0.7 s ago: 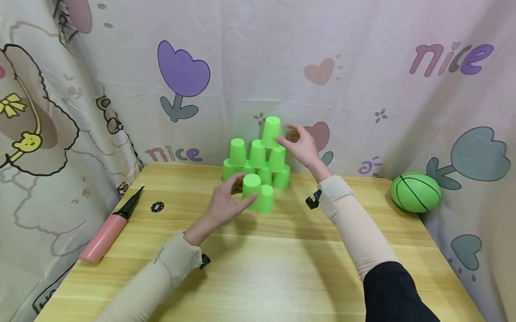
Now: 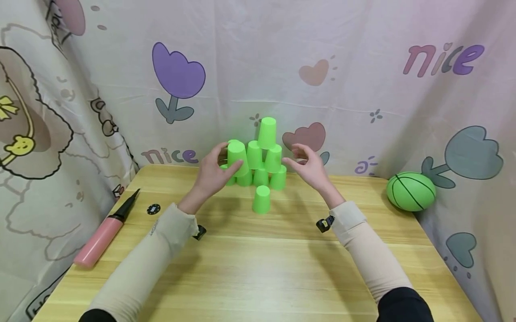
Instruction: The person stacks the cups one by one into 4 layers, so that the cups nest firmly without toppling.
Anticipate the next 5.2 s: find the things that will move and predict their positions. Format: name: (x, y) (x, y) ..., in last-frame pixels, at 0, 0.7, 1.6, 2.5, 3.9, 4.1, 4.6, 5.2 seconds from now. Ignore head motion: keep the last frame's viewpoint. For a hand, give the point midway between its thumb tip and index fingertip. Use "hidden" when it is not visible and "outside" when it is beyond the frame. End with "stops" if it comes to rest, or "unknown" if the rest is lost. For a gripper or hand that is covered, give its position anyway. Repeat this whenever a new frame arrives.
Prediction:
green plastic cup: (237, 159) (239, 139) (242, 132) stops
green plastic cup: (262, 199) (262, 199) (262, 199) (262, 199) (268, 190) (268, 190) (267, 171) (266, 124)
left hand: (232, 153) (233, 132) (236, 124) (238, 123) (217, 160) stops
right hand: (283, 152) (272, 176) (263, 190) (258, 196) (263, 185) (264, 185) (264, 165) (263, 114)

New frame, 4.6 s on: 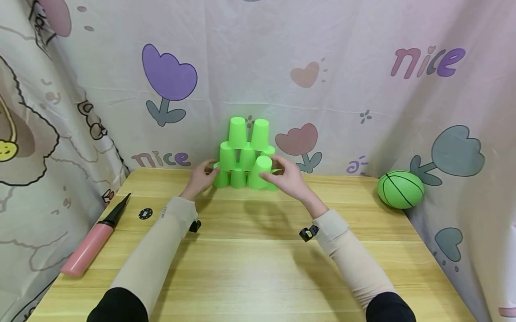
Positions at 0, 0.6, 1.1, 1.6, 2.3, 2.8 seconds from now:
green plastic cup: (260, 173) (259, 125) (254, 108) (249, 105) stops
right hand: (258, 166) (256, 116) (250, 97) (244, 94) stops

